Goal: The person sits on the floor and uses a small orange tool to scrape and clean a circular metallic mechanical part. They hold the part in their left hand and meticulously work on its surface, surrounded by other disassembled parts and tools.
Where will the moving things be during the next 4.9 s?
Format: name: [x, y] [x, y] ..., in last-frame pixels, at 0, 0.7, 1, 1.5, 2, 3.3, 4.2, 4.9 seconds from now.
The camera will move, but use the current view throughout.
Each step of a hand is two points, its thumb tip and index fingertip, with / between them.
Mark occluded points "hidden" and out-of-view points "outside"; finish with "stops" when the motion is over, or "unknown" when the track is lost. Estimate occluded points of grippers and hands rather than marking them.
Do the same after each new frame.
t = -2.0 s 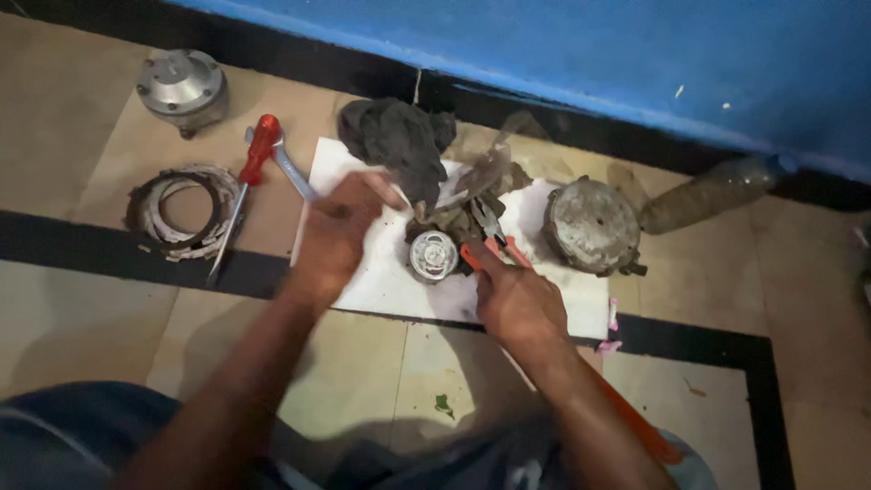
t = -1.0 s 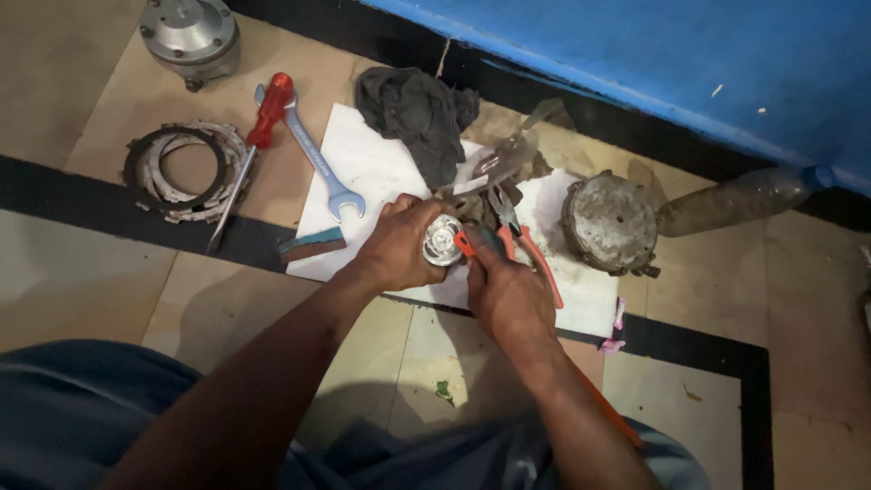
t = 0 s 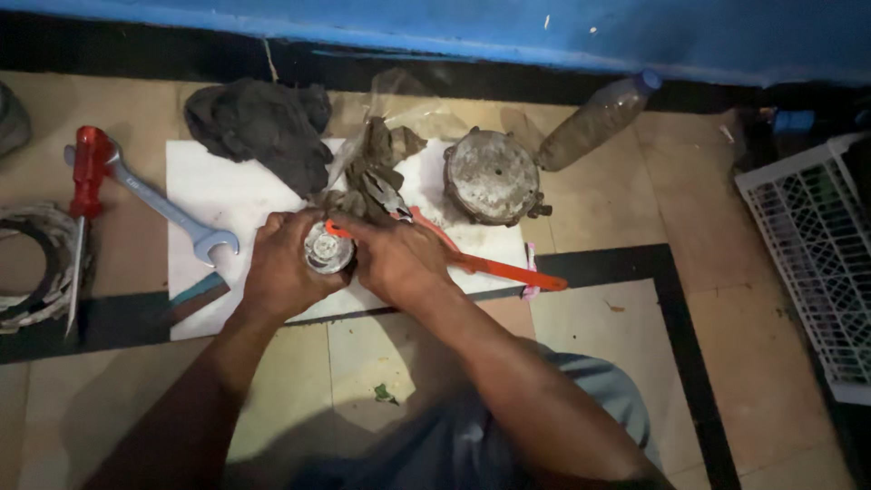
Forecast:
orange hacksaw blade: [456, 260] [463, 283] [472, 267] [466, 291] [460, 294] [461, 293] [456, 286] [460, 297]
right hand: [368, 249]/[338, 215] [359, 259]/[352, 241] [372, 245]/[365, 232] [360, 250]/[354, 230] stops

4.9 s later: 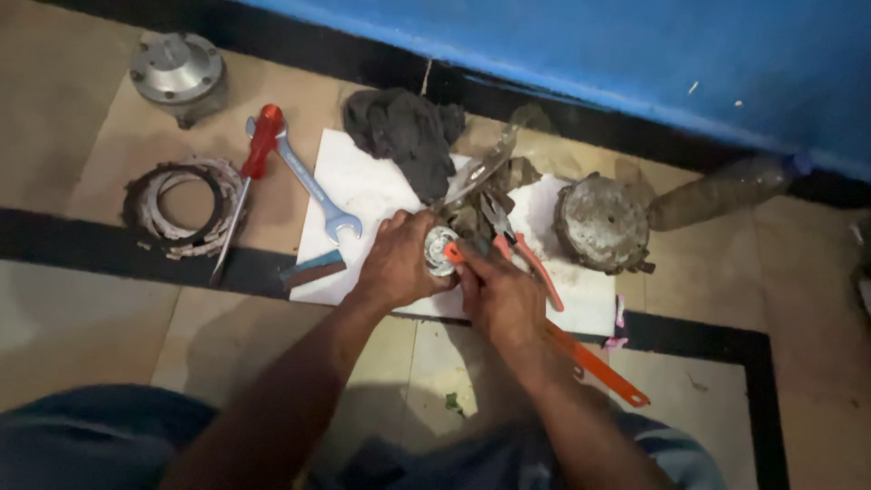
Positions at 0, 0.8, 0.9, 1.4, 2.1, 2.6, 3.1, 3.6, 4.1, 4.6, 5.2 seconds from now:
orange hacksaw blade: [554, 331] [550, 327] [552, 320] [552, 318] [557, 317] [576, 344] [562, 324] [560, 341] [556, 344] [545, 333] [553, 339]
right hand: [462, 260]/[461, 237] [463, 260]/[459, 237] [465, 262]/[463, 240] [463, 261]/[457, 236] [465, 260]/[459, 241] [474, 245]/[472, 221] [460, 272]/[461, 258] [452, 275]/[456, 259] [447, 270]/[448, 257] [447, 264]/[448, 253] [447, 276]/[446, 262]

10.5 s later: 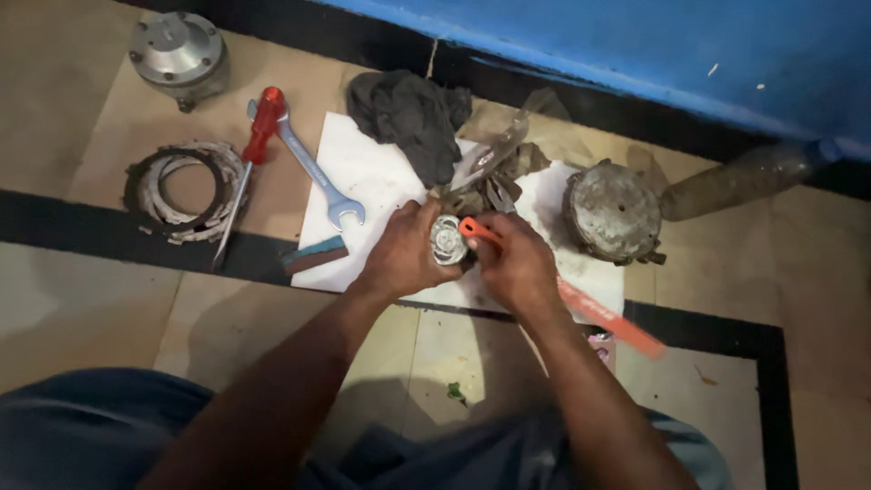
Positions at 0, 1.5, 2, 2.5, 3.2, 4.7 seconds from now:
orange hacksaw blade: [566, 293] [572, 288] [576, 295] [579, 300] [578, 293] [565, 326]
right hand: [468, 240]/[472, 224] [480, 250]/[476, 231] [479, 254]/[474, 238] [478, 254]/[473, 243] [476, 253]/[473, 240] [470, 252]/[473, 233]

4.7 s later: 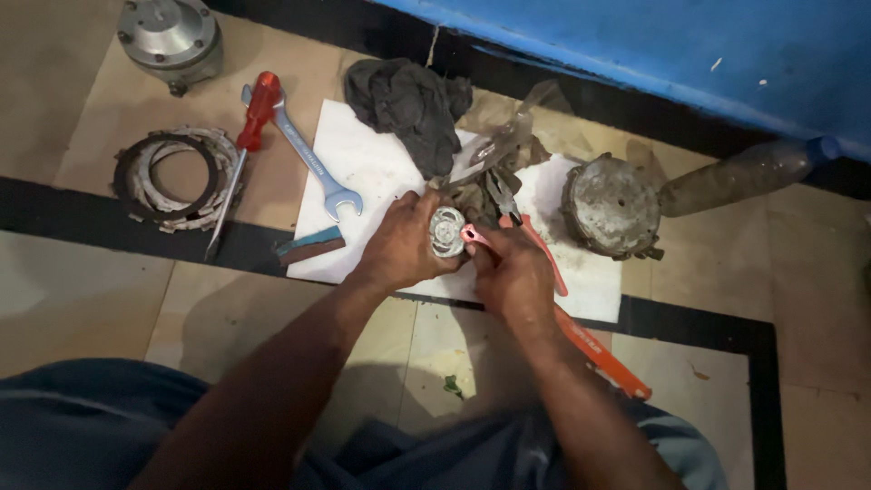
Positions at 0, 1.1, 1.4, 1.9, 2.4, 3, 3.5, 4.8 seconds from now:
orange hacksaw blade: [562, 320] [560, 315] [563, 311] [559, 318] [564, 313] [568, 314] [601, 314] [573, 309]
left hand: [462, 260]/[437, 193] [462, 253]/[438, 192] [462, 251]/[436, 189] [463, 252]/[435, 191] [465, 252]/[436, 192] [459, 256]/[434, 195] [464, 265]/[453, 201] [461, 256]/[452, 204]
right hand: [468, 245]/[472, 225] [468, 236]/[470, 218] [468, 235]/[470, 218] [470, 235]/[472, 218] [471, 241]/[473, 225] [468, 243]/[468, 227] [480, 268]/[486, 246] [468, 253]/[470, 236]

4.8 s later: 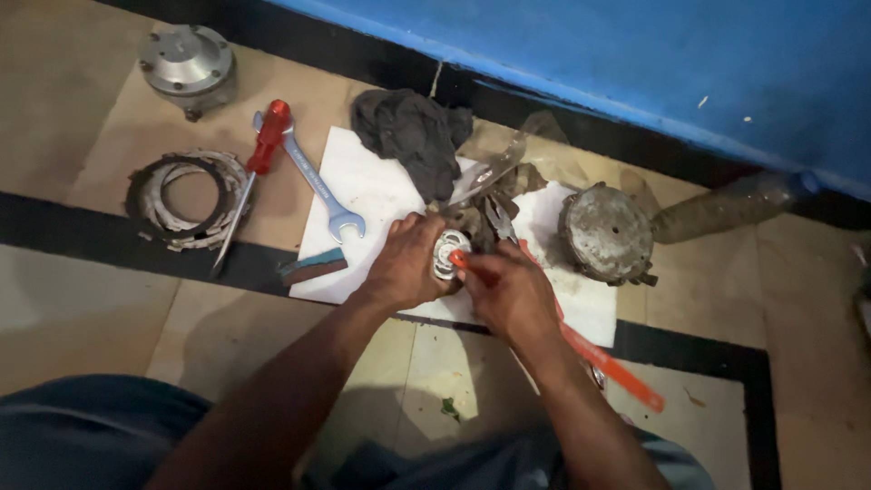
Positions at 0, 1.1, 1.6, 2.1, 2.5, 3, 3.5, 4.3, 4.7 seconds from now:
orange hacksaw blade: [568, 335] [566, 327] [569, 337] [595, 342] [569, 344] [568, 339] stops
left hand: [458, 281]/[450, 230] [465, 280]/[454, 231] [458, 285]/[451, 226] [439, 291]/[463, 234] stops
right hand: [465, 279]/[468, 262] [468, 273]/[470, 259] [465, 275]/[467, 255] [475, 260]/[476, 245] [468, 257]/[469, 237] [472, 259]/[471, 242] stops

